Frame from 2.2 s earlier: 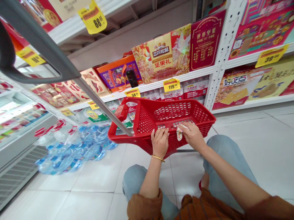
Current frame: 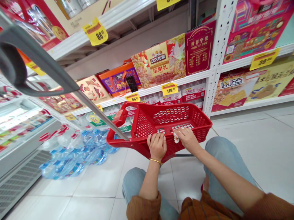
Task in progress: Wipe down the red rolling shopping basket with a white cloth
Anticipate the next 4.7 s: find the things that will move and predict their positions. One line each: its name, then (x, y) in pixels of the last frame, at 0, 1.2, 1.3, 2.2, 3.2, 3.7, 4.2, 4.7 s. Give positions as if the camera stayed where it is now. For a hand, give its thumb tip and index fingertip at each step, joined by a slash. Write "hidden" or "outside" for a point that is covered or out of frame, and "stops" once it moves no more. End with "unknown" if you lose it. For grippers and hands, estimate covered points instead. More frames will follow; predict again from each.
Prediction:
red rolling shopping basket: (159, 125) (157, 126) (156, 127) (152, 127) stops
white cloth: (176, 137) (181, 136) (183, 135) (176, 138) (175, 138) (179, 137) (174, 133) (175, 132)
left hand: (164, 138)/(164, 134) (172, 139)/(172, 133) (172, 139)/(172, 133) (168, 140)/(169, 135) (166, 138)/(167, 136) (161, 138)/(161, 137) (172, 135)/(172, 130) (174, 135)/(173, 132)
right hand: (179, 135)/(174, 131) (182, 134)/(178, 130) (184, 133)/(181, 129) (177, 136)/(173, 132) (177, 136)/(173, 132) (181, 135)/(176, 131) (174, 137)/(171, 134) (178, 135)/(175, 131)

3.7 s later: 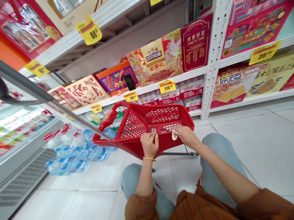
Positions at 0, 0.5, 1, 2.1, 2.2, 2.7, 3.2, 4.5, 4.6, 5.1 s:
white cloth: (174, 134) (170, 130) (170, 129) (175, 132) (178, 132) (180, 134) (175, 136) (180, 141) (181, 142) (183, 139)
left hand: (156, 136)/(157, 135) (168, 133)/(168, 128) (169, 133)/(169, 129) (169, 132)/(169, 132) (169, 132)/(169, 132) (166, 134)/(166, 134) (174, 139)/(173, 131) (175, 139)/(176, 138) stops
right hand: (176, 132)/(172, 129) (170, 135)/(166, 132) (174, 133)/(171, 129) (176, 133)/(173, 130) (179, 133)/(175, 129) (181, 135)/(177, 131) (178, 140)/(173, 135) (182, 141)/(176, 138) (183, 140)/(176, 138) (185, 138)/(179, 137)

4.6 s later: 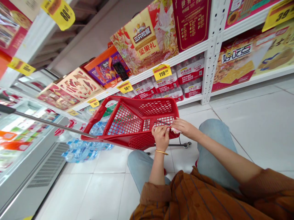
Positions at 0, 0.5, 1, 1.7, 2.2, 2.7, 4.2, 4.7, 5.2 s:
red rolling shopping basket: (133, 120) (134, 121) (133, 121) (133, 122) (134, 123) (139, 119) (146, 111) stops
white cloth: (175, 130) (178, 127) (173, 133) (174, 131) (175, 131) (174, 133) (178, 122) (172, 128) (179, 117)
left hand: (168, 128)/(170, 127) (167, 129)/(168, 129) (163, 135)/(164, 132) (174, 137)/(172, 132) (175, 138)/(175, 135) (173, 138)/(174, 136) (170, 136)/(172, 133) stops
right hand: (177, 129)/(170, 127) (179, 126)/(173, 126) (173, 134)/(169, 132) (175, 131)/(169, 129) (175, 132)/(171, 132) (174, 133)/(171, 133) (176, 120)/(172, 115) (171, 132)/(165, 125) (183, 113)/(176, 109)

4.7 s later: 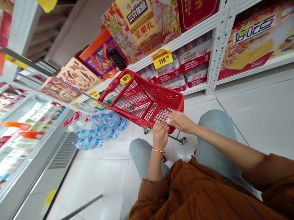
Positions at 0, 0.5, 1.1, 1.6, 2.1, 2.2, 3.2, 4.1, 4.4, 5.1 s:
red rolling shopping basket: (143, 103) (141, 102) (142, 102) (142, 102) (143, 102) (144, 101) (145, 101) (145, 102) (145, 102) (149, 100)
white cloth: (169, 120) (176, 108) (167, 122) (170, 118) (168, 119) (168, 119) (171, 119) (176, 113) (185, 103) (190, 108)
left hand: (168, 127)/(170, 125) (168, 127)/(170, 125) (167, 128)/(169, 127) (167, 128)/(169, 126) (167, 129)/(169, 128) (166, 130)/(168, 128) (166, 133)/(168, 126) (168, 131)/(172, 123) (171, 130)/(176, 122) (174, 128)/(183, 120)
right hand: (169, 123)/(163, 117) (180, 104)/(174, 99) (169, 129)/(163, 125) (174, 120)/(168, 120) (170, 126)/(163, 125) (170, 126)/(163, 126) (172, 126)/(165, 124) (178, 122)/(170, 120) (186, 111)/(180, 106) (190, 109)/(190, 102)

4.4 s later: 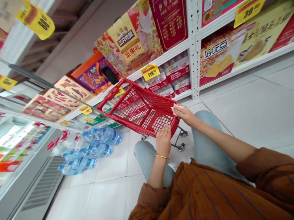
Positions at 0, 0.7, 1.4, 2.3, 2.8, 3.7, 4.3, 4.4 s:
red rolling shopping basket: (140, 111) (144, 108) (156, 115) (164, 115) (165, 114) stops
white cloth: (175, 108) (181, 112) (191, 133) (188, 126) (189, 123) (186, 127) stops
left hand: (167, 134)/(170, 126) (170, 132)/(176, 123) (175, 139)/(186, 131) (175, 139)/(190, 132) (178, 139)/(190, 131) (177, 140)/(190, 132) stops
right hand: (177, 115)/(172, 111) (181, 113)/(180, 107) (191, 135)/(193, 126) (187, 130)/(185, 121) (192, 119)/(189, 115) (186, 130)/(183, 123) (186, 127)/(184, 120) (185, 129)/(185, 121)

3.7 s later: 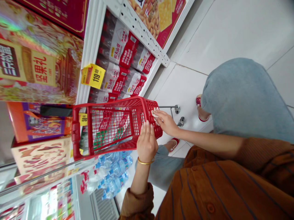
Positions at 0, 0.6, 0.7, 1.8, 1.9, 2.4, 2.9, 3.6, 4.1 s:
red rolling shopping basket: (116, 126) (115, 126) (115, 127) (102, 129) (102, 130) (100, 132) (102, 131) (100, 132) (98, 132)
white cloth: (155, 114) (156, 110) (157, 112) (150, 120) (152, 122) (153, 126) (150, 121) (146, 113) (146, 120)
left hand: (151, 136)/(154, 125) (150, 137)/(154, 126) (151, 137)/(153, 126) (142, 131)/(145, 121) (142, 131)/(145, 121) (142, 132)/(144, 122) (142, 131)/(144, 121) (141, 132)/(143, 121) (142, 134)/(143, 123)
right hand: (156, 117)/(151, 112) (157, 112)/(152, 105) (158, 113)/(152, 106) (146, 120)/(146, 117) (146, 120)/(146, 118) (148, 124)/(148, 120) (144, 125)/(145, 124) (142, 113)/(140, 109) (146, 124)/(141, 116)

